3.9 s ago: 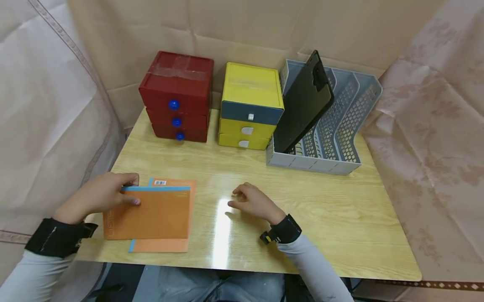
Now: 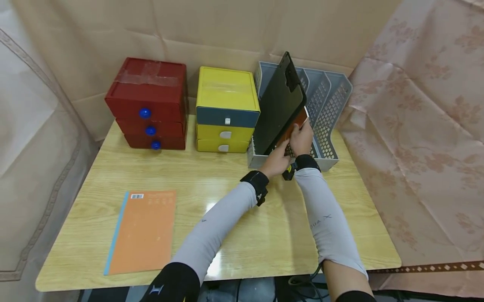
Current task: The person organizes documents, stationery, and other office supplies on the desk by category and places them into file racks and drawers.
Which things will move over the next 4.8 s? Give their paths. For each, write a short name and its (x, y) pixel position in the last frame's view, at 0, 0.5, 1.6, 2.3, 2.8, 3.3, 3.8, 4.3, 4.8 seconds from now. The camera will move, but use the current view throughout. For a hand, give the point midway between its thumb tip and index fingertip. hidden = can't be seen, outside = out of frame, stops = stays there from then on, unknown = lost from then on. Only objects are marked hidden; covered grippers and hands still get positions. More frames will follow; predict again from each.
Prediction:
orange notebook with blue spine and barcode: (143, 232) (143, 232) (143, 232) (139, 232) (141, 229) (152, 240) (189, 219) (282, 186) (307, 137)
left hand: (291, 147) (290, 150) (273, 170) (140, 206) (141, 218) (137, 216) (185, 196) (271, 190) (293, 161)
right hand: (299, 119) (296, 122) (287, 152) (221, 199) (184, 213) (182, 214) (215, 220) (285, 195) (302, 150)

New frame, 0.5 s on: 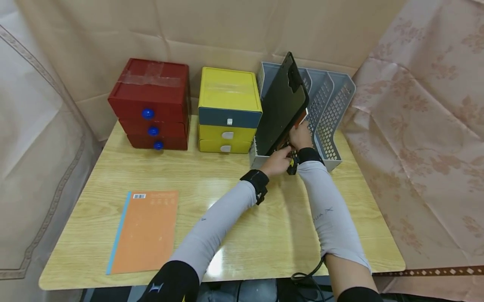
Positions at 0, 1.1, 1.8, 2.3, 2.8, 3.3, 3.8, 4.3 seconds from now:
orange notebook with blue spine: (300, 118) (291, 128) stops
orange notebook with blue spine and barcode: (145, 231) (145, 231) (141, 232) (143, 229) (154, 240) (190, 219) (283, 187) (309, 138)
left hand: (293, 151) (275, 171) (142, 206) (143, 218) (139, 215) (186, 196) (273, 191) (295, 161)
right hand: (298, 122) (289, 152) (223, 200) (185, 213) (184, 214) (217, 221) (287, 196) (304, 151)

